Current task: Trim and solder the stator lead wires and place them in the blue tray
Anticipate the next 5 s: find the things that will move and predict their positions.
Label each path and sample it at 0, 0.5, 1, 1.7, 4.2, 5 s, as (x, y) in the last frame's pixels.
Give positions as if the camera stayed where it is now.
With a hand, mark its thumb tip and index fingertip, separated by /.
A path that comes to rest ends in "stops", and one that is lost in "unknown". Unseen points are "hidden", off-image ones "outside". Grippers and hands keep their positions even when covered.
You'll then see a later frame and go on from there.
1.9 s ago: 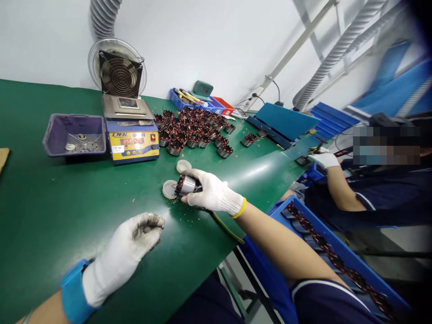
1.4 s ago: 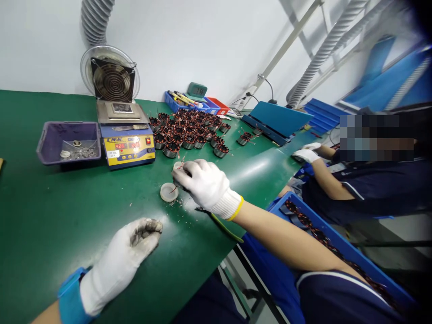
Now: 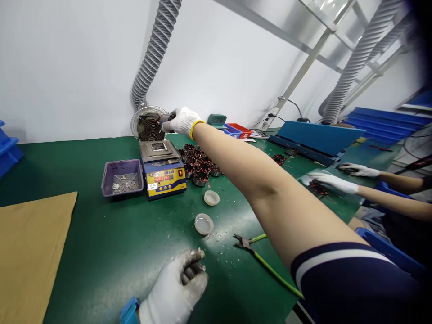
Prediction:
copper-wound stator: (165, 123) (158, 139) (180, 131) outside hidden hidden
copper-wound stator: (319, 189) (319, 189) (319, 189) (319, 189) (289, 193) (213, 289)
left hand: (210, 275)/(206, 259) (211, 276)/(207, 262) (207, 275)/(204, 260) outside/(235, 287) unknown
right hand: (164, 129)/(169, 126) (154, 139)/(160, 137) (181, 128)/(176, 130) outside/(252, 275) (309, 210)/(314, 191) outside/(224, 266)

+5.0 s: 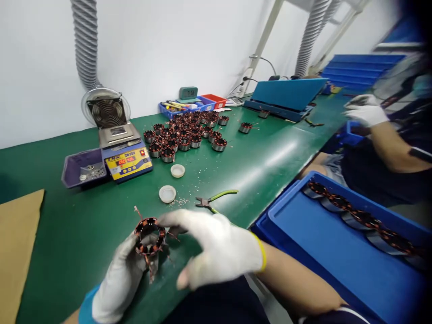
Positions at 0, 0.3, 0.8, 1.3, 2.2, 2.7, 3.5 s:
copper-wound stator: (150, 238) (158, 261) (178, 234) (178, 230) (177, 227) (183, 183) (188, 181)
left hand: (143, 230)/(154, 229) (151, 238)/(162, 248) (161, 237)/(150, 255) (166, 258)/(158, 236) (165, 248)/(155, 232) (157, 233)/(153, 212) (157, 233)/(154, 215)
right hand: (172, 277)/(157, 220) (164, 297)/(149, 235) (174, 246)/(175, 214) (171, 244)/(178, 210) (165, 243)/(176, 209) (178, 192)/(180, 171) (178, 197)/(180, 176)

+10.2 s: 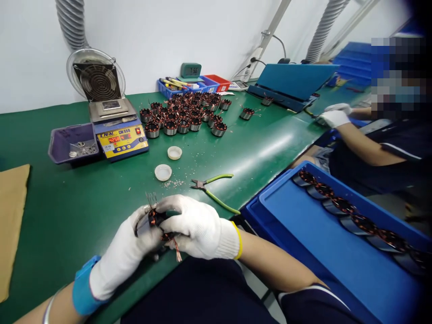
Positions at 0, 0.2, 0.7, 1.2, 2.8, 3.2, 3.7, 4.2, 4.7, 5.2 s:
copper-wound stator: (153, 225) (148, 225) (142, 222) (135, 224) (142, 220) (142, 235) (134, 255) (140, 247) (135, 226) (133, 232)
left hand: (164, 227)/(165, 208) (141, 211)/(146, 204) (142, 205)/(145, 208) (145, 223)/(132, 202) unknown
right hand: (167, 245)/(159, 234) (166, 263)/(162, 211) (167, 231)/(164, 229) (165, 224)/(163, 235) (166, 243)/(168, 230) (170, 221)/(164, 211) (161, 229)/(160, 223) (159, 215)/(162, 218) (135, 216)/(142, 212) (127, 210)/(132, 210)

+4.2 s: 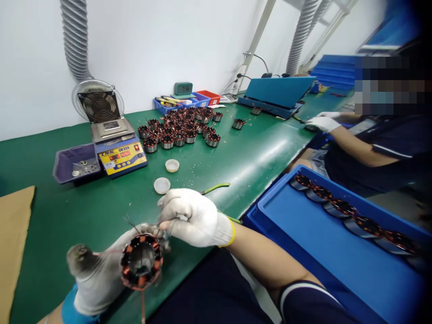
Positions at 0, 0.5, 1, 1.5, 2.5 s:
copper-wound stator: (142, 261) (138, 240) (139, 244) (129, 247) (125, 225)
left hand: (73, 234)/(146, 228) (123, 214)/(142, 221) (124, 216)/(137, 219) unknown
right hand: (159, 229)/(162, 231) (136, 231)/(143, 227) (129, 225)/(133, 225) (121, 219)/(128, 222) (138, 224)/(134, 219)

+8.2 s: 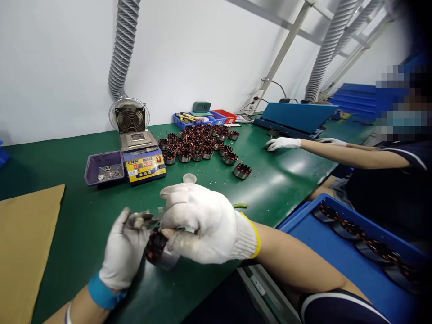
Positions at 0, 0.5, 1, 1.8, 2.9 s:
copper-wound stator: (162, 249) (156, 233) (170, 223) (185, 254) (195, 246)
left hand: (136, 211)/(145, 218) (146, 216)/(173, 223) unknown
right hand: (168, 229)/(172, 232) (198, 208)/(196, 212) (161, 248)/(174, 204) (185, 289)/(181, 231) (193, 275)/(193, 226)

